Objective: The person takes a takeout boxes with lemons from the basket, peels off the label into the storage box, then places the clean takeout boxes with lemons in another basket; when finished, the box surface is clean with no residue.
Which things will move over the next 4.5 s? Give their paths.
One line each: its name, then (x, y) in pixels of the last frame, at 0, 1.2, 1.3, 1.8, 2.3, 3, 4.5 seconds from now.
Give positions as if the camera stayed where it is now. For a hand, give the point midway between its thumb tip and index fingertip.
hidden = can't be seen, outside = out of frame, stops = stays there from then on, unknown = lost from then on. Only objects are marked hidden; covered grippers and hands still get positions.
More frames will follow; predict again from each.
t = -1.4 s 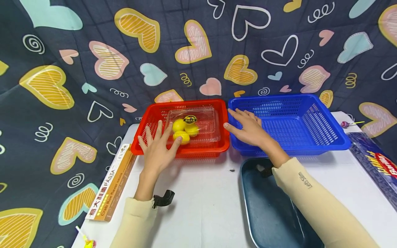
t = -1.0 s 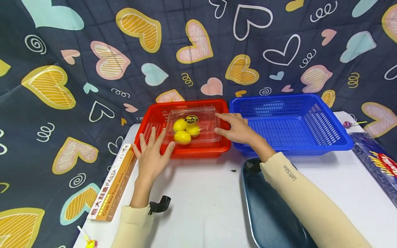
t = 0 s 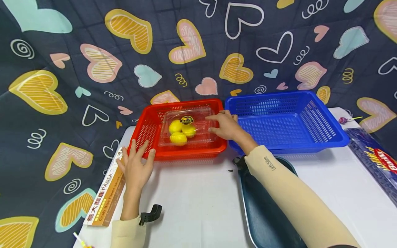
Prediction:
clear plastic takeout box with lemons: (188, 127) (178, 129) (178, 128) (179, 129) (179, 128) (177, 128) (182, 126)
round black and gold label sticker: (187, 120) (178, 122) (178, 122) (178, 122) (178, 122) (175, 121) (178, 122)
right hand: (204, 124) (196, 126) (196, 124) (194, 116) (195, 117) (192, 118) (194, 115)

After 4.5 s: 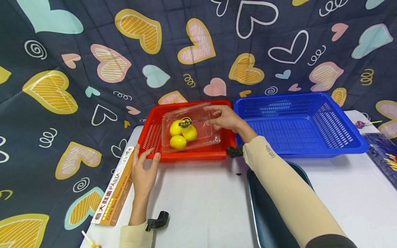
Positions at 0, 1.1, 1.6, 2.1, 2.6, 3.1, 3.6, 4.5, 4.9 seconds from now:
clear plastic takeout box with lemons: (190, 127) (196, 120) (206, 119) (214, 124) (217, 135) (218, 151) (210, 177) (206, 195) (205, 198)
round black and gold label sticker: (185, 123) (191, 116) (202, 115) (210, 120) (213, 131) (213, 148) (205, 175) (201, 194) (200, 192)
right hand: (202, 116) (212, 108) (227, 108) (238, 114) (246, 126) (248, 143) (239, 169) (230, 188) (231, 191)

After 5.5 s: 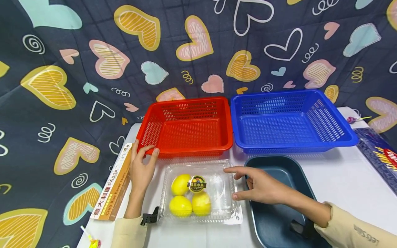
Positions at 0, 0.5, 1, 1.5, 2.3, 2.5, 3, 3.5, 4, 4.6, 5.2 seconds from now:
round black and gold label sticker: (197, 184) (197, 184) (197, 184) (197, 184) (196, 184) (196, 184) (198, 185) (198, 185) (203, 178) (241, 166) (257, 174)
left hand: (152, 149) (152, 148) (148, 148) (172, 169) (180, 184) stops
right hand: (226, 185) (226, 185) (228, 166) (210, 164) (191, 183) (191, 183) (194, 183) (191, 182) (199, 175) (238, 163) (253, 172)

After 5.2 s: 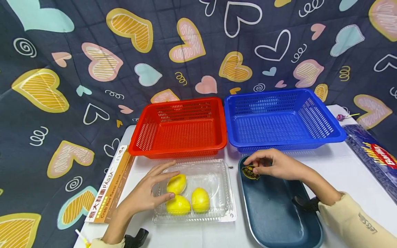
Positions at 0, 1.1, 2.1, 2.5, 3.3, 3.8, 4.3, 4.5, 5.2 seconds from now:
clear plastic takeout box with lemons: (194, 190) (194, 190) (194, 190) (194, 190) (193, 191) (191, 190) (193, 175) (200, 163) (224, 122)
round black and gold label sticker: (251, 172) (252, 185) stops
left hand: (175, 185) (175, 184) (166, 179) (166, 179) (166, 178) (160, 177) (156, 161) (161, 150) (185, 114)
right hand: (247, 170) (252, 182) (268, 160) (292, 135) (323, 123) stops

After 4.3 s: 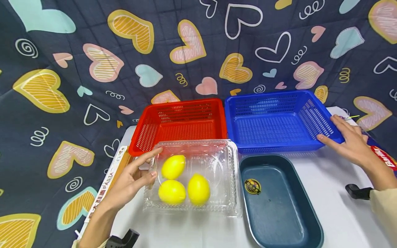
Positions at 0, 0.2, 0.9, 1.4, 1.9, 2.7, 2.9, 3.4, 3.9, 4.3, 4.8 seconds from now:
clear plastic takeout box with lemons: (194, 176) (200, 164) (225, 123) (245, 113) (258, 111) (269, 106) (271, 108) (272, 113) stops
left hand: (157, 161) (162, 151) (185, 115) (209, 105) (227, 103) (239, 99) (243, 101) (249, 103) (252, 105) (252, 104) (248, 104)

